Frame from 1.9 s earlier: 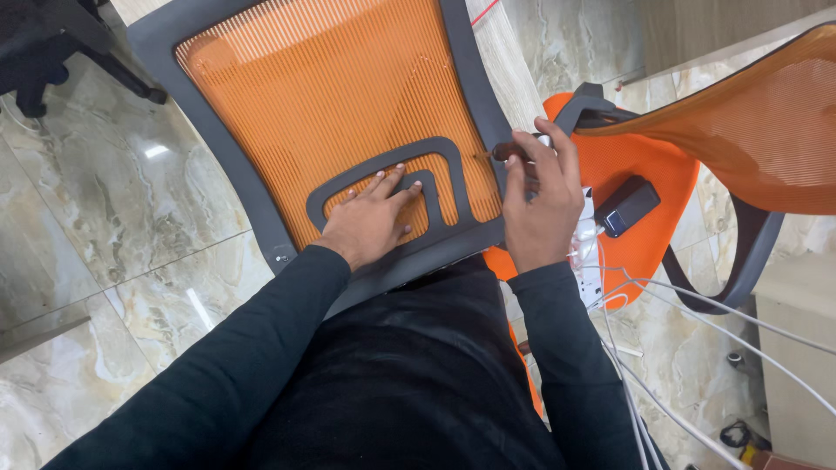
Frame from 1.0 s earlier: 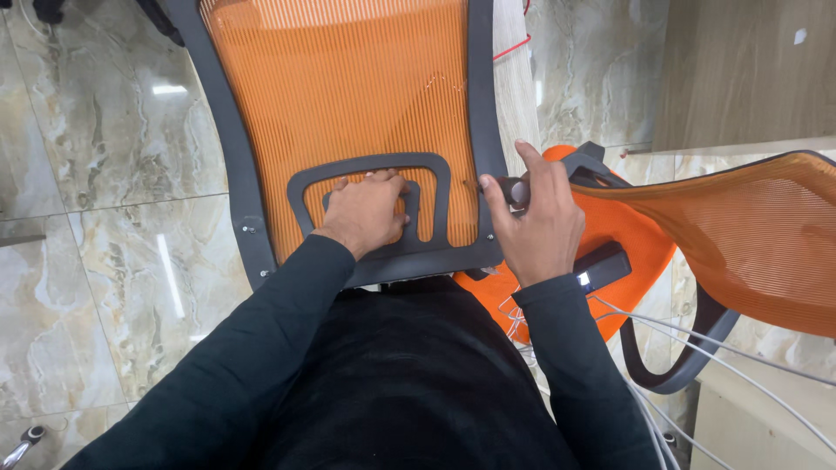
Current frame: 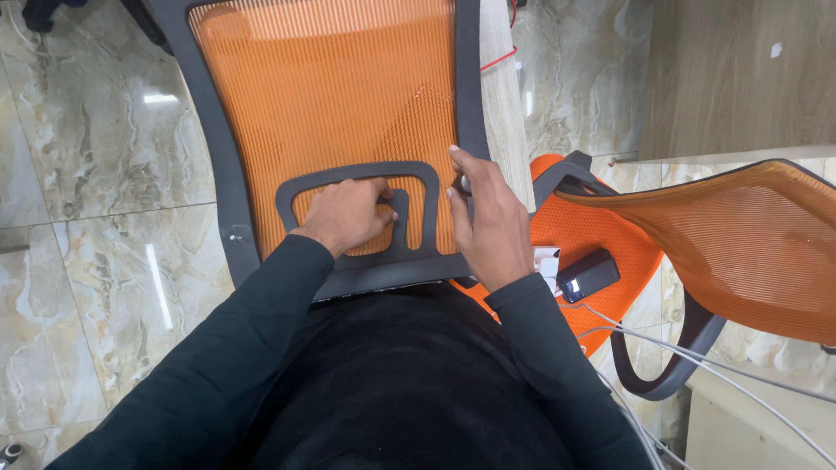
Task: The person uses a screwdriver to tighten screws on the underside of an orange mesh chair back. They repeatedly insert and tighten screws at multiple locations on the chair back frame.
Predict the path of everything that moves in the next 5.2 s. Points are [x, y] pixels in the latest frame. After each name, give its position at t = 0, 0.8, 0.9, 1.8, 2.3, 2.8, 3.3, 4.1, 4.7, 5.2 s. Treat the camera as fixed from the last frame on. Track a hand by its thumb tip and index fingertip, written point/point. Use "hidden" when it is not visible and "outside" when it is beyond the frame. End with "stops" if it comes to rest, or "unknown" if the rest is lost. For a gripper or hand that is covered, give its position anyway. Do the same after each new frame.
screwdriver with dark red handle: [462, 184] [449, 188] [454, 188] [494, 182] [491, 187] [477, 184] [487, 206] [484, 212] [494, 180] [473, 173]
left hand: [394, 216]/[385, 196] [387, 202]/[374, 185] [387, 202]/[375, 185] [432, 224]/[432, 200] [466, 220]/[484, 175] [482, 206]/[492, 171] [497, 220]/[504, 197] [492, 225]/[501, 201] [418, 163]/[412, 131] [395, 219]/[392, 183]
right hand: [450, 192]/[455, 150] [440, 192]/[436, 169] [433, 196]/[427, 176] [478, 178]/[488, 135] [480, 199]/[521, 121] [467, 208]/[492, 147] [459, 208]/[458, 199] [462, 209]/[466, 189] [470, 184]/[498, 137] [463, 173]/[493, 122]

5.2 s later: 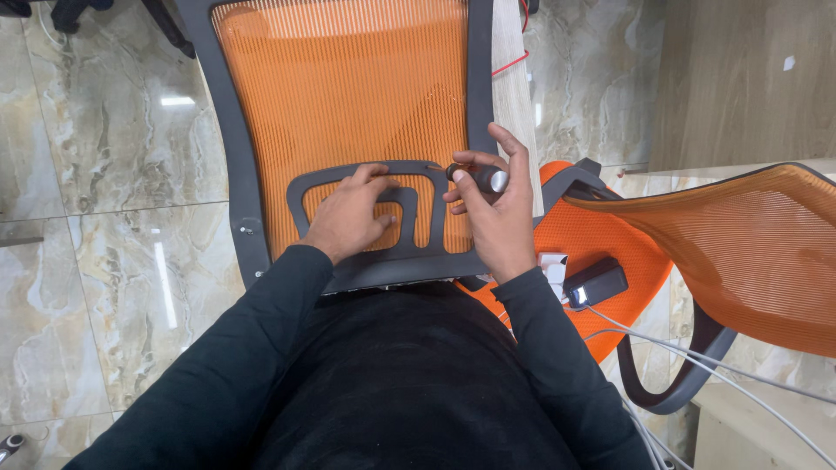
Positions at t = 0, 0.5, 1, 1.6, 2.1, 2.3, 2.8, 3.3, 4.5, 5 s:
screwdriver with dark red handle: [470, 175] [450, 179] [462, 163] [461, 175] [456, 169] [455, 167] [450, 167] [451, 170] [442, 187] [438, 179]
left hand: [392, 219]/[391, 184] [388, 227]/[392, 188] [390, 229]/[393, 187] [393, 232]/[395, 184] stops
right hand: [460, 174]/[491, 125] [445, 192]/[466, 134] [474, 171]/[473, 130] [441, 177]/[451, 147] [454, 177]/[465, 132] [446, 180]/[466, 130] [443, 181]/[461, 128] [444, 178]/[462, 129] [424, 191]/[433, 141] [436, 192]/[430, 139]

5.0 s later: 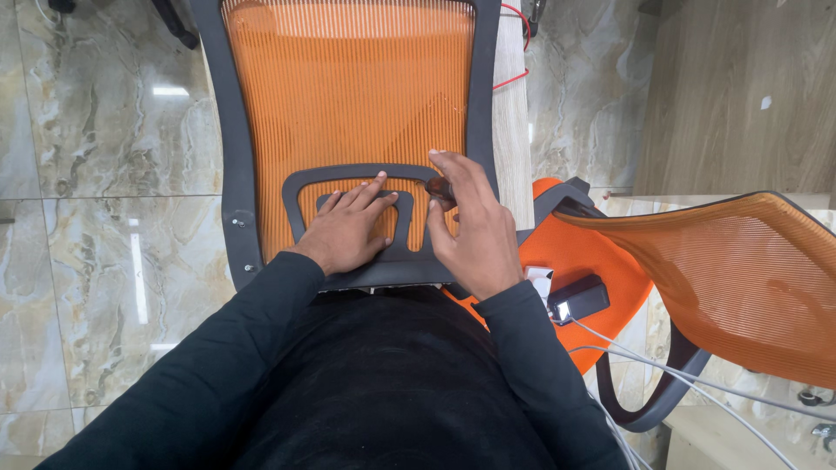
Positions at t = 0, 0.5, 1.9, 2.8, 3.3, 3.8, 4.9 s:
screwdriver with dark red handle: [439, 189] [438, 207] [439, 184] stops

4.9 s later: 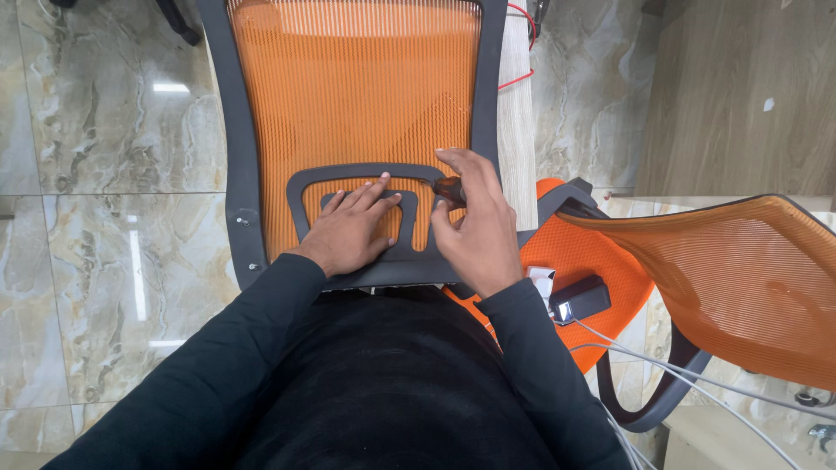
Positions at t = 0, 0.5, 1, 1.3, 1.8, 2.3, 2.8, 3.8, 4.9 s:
screwdriver with dark red handle: [445, 188] [449, 188] [452, 192] [446, 188] [446, 197] [452, 201] [440, 200] [436, 191] [416, 194]
left hand: [393, 242]/[396, 194] [391, 245]/[396, 195] [390, 244]/[394, 195] [391, 244]/[395, 196] [391, 245]/[395, 196] [391, 245]/[396, 196] [387, 241]/[391, 201] [381, 219]/[375, 215] [382, 223]/[383, 190]
right hand: [444, 202]/[442, 151] [445, 195]/[443, 149] [437, 194]/[442, 155] [438, 199]/[439, 157] [429, 200]/[440, 163] [437, 197]/[444, 158] [430, 201]/[430, 167] [416, 184]/[433, 142] [398, 195]/[395, 158]

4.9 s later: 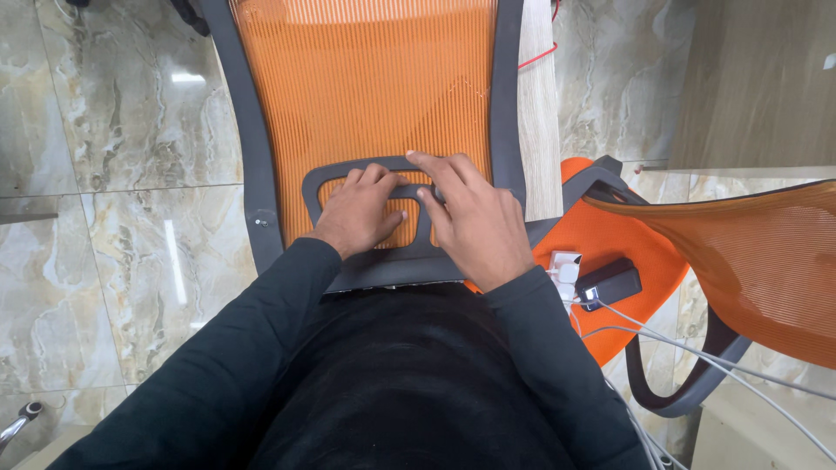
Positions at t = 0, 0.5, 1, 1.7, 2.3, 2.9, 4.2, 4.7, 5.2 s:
screwdriver with dark red handle: [438, 192] [447, 194] [452, 192] [467, 187] [463, 173] [475, 170] [442, 174] [420, 158] [382, 204]
left hand: [403, 217]/[402, 182] [401, 216]/[398, 180] [400, 216]/[398, 180] [399, 215]/[397, 180] [399, 216]/[397, 180] [446, 200]/[445, 179] [457, 190]/[467, 155] [437, 150]/[426, 114] [414, 214]/[411, 191]
right hand: [418, 194]/[414, 156] [436, 191]/[427, 161] [441, 203]/[434, 155] [452, 190]/[456, 144] [461, 182]/[451, 133] [448, 174]/[510, 96] [453, 192]/[479, 126] [434, 201]/[466, 129] [445, 202]/[448, 170]

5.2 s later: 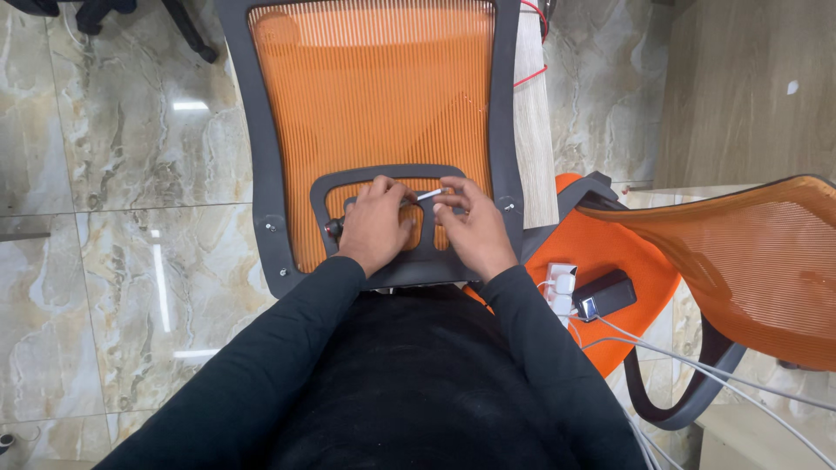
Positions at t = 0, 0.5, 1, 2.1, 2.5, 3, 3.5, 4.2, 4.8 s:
screwdriver with dark red handle: [379, 211] [383, 220] [387, 186] [432, 182] [435, 175] [435, 177] [437, 178] [442, 168] [439, 167]
left hand: [410, 221]/[407, 200] [410, 194]/[420, 190] [395, 149]/[413, 143] [486, 231]/[449, 180] [479, 204]/[460, 178] [467, 187]/[458, 194] [461, 185]/[449, 175] [454, 192]/[439, 173] [432, 177]/[414, 156]
right hand: [440, 208]/[443, 179] [428, 211]/[429, 184] [405, 221]/[421, 174] [430, 218]/[462, 143] [423, 207]/[461, 139] [423, 207]/[456, 136] [410, 209]/[452, 136] [400, 228]/[397, 166] [416, 225]/[425, 186]

